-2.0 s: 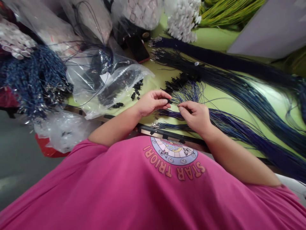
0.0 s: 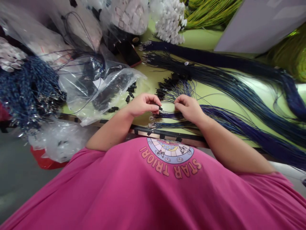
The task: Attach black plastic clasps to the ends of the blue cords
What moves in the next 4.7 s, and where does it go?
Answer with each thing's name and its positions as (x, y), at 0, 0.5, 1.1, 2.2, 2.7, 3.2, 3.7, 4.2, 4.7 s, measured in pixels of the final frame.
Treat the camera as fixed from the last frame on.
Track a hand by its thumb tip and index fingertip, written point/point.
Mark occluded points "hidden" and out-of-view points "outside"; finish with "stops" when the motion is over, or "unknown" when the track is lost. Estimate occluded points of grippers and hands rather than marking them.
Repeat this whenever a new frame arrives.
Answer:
black plastic clasp: (160, 109) (164, 103) (164, 105) (153, 89) (153, 89) hidden hidden hidden hidden
blue cord: (171, 111) (171, 106) (170, 106) (164, 94) hidden hidden hidden hidden hidden
black plastic clasp: hidden hidden hidden hidden (136, 103) (157, 95) (163, 101) (164, 101) (164, 104)
blue cord: hidden hidden hidden hidden hidden (166, 119) (172, 106) (173, 104) (170, 107)
left hand: (160, 109)/(159, 106) (163, 105)/(162, 101) (165, 106)/(164, 103) (150, 93)/(153, 89) (133, 105)/(135, 103) (158, 100)/(160, 94) (164, 101)/(162, 99) (164, 101)/(162, 99) (166, 104)/(163, 102)
right hand: (176, 105)/(173, 106) (173, 106)/(171, 109) (172, 108)/(169, 109) (171, 113)/(171, 114) (167, 126)/(167, 127) (170, 122)/(167, 123) (174, 108)/(171, 111) (176, 107)/(173, 108) (174, 107)/(171, 110)

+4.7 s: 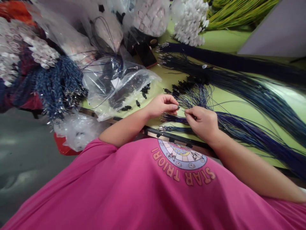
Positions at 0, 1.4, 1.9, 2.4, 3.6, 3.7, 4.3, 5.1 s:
black plastic clasp: (178, 108) hidden hidden hidden (179, 110) (180, 112) (177, 90) hidden
blue cord: (184, 111) hidden hidden (179, 111) (185, 111) (184, 113) (185, 97) hidden
left hand: (180, 108)/(177, 105) (169, 124)/(171, 117) unknown

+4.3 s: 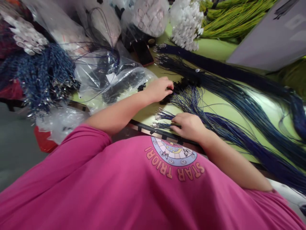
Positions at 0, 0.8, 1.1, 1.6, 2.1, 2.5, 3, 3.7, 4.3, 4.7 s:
black plastic clasp: (134, 100) (135, 101) (142, 102) (171, 105) (170, 104) (170, 103) (172, 108) (166, 106) (168, 105) (169, 104)
blue cord: hidden hidden (171, 125) (174, 116) (181, 108) (181, 108) (175, 112) (173, 114) (177, 110) (178, 109)
left hand: (171, 92)/(171, 90) (133, 104)/(137, 100) (142, 103)/(144, 102) (168, 104)/(171, 102) (169, 106)/(170, 102) (168, 105)/(169, 102) (172, 110)/(169, 106) (165, 108)/(165, 105) (168, 108)/(167, 104) (169, 106)/(168, 103)
right hand: (174, 124)/(174, 124) (173, 129)/(174, 130) (175, 125)/(172, 127) (175, 118)/(171, 120) (184, 110)/(180, 111) (184, 110)/(180, 112) (178, 112)/(175, 114) (179, 111)/(177, 113) (180, 111)/(178, 109) (183, 110)/(178, 112)

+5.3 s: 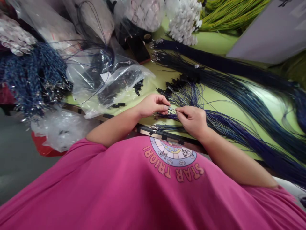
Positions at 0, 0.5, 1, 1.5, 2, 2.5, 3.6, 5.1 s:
black plastic clasp: (169, 109) (169, 102) (169, 85) hidden hidden hidden hidden hidden
blue cord: (175, 111) (177, 106) (177, 94) hidden hidden hidden hidden hidden
handful of black plastic clasps: (138, 87) (138, 87) (139, 87) (140, 87) (139, 87) (137, 91) (150, 94) (162, 104)
left hand: (170, 110)/(168, 106) (168, 103)/(168, 100) (167, 86)/(169, 83) (142, 95)/(142, 81) (142, 87)/(141, 84) (141, 92)/(139, 90) (156, 84)/(155, 83) (170, 113)/(169, 108)
right hand: (178, 112)/(174, 113) (182, 108)/(178, 108) (173, 126)/(174, 128) (172, 126)/(171, 127) (175, 120)/(172, 120) (168, 132)/(169, 133) (179, 110)/(176, 111) (176, 112)/(175, 117)

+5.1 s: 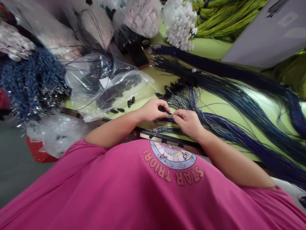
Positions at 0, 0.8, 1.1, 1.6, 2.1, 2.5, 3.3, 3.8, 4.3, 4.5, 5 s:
handful of black plastic clasps: (162, 109) (156, 101) (154, 99) (157, 100) (157, 100) (159, 103) (159, 104) (160, 103) (157, 104) (156, 105) (153, 106)
black plastic clasp: (170, 114) (164, 108) (162, 104) (166, 105) (167, 105) (170, 109) (170, 110) (171, 109) (164, 99) (164, 99) hidden
blue cord: (173, 116) (169, 115) (175, 111) (175, 111) (177, 110) (174, 111) (175, 112) (174, 111) (173, 105) (173, 105) hidden
left hand: (169, 117)/(168, 113) (163, 109)/(163, 106) (163, 104)/(162, 102) (166, 106)/(165, 103) (166, 106)/(165, 103) (168, 109)/(167, 107) (169, 112)/(167, 109) (169, 109)/(168, 107) (163, 98)/(162, 98) stops
right hand: (175, 116)/(174, 121) (175, 118)/(171, 120) (179, 113)/(177, 114) (177, 112)/(176, 112) (180, 110)/(178, 114) (177, 112)/(176, 116) (177, 112)/(175, 115) (176, 112)/(174, 115) (172, 123)/(171, 125) (170, 126)/(171, 129) (171, 129)/(168, 128)

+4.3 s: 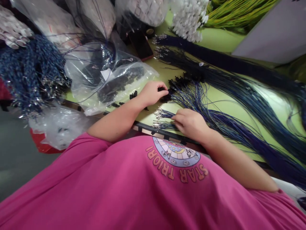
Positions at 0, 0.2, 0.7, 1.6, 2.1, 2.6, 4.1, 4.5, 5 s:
black plastic clasp: hidden hidden (168, 93) (172, 102) (171, 103) (172, 108) (167, 103) (169, 101) (171, 102)
blue cord: hidden hidden (171, 120) (181, 105) (178, 106) (175, 111) (175, 110) (178, 107) (179, 105)
left hand: (168, 93)/(166, 92) (167, 93)/(167, 92) (166, 94)/(167, 92) (170, 105)/(173, 101) (170, 106)/(173, 101) (170, 110)/(173, 107) (164, 106)/(168, 103) (166, 104)/(170, 100) (168, 104)/(171, 100)
right hand: (176, 119)/(174, 121) (173, 122)/(174, 125) (174, 124)/(171, 124) (184, 107)/(179, 107) (181, 109)/(176, 110) (176, 113)/(173, 115) (183, 108)/(179, 109) (183, 110)/(180, 104) (184, 105)/(179, 106)

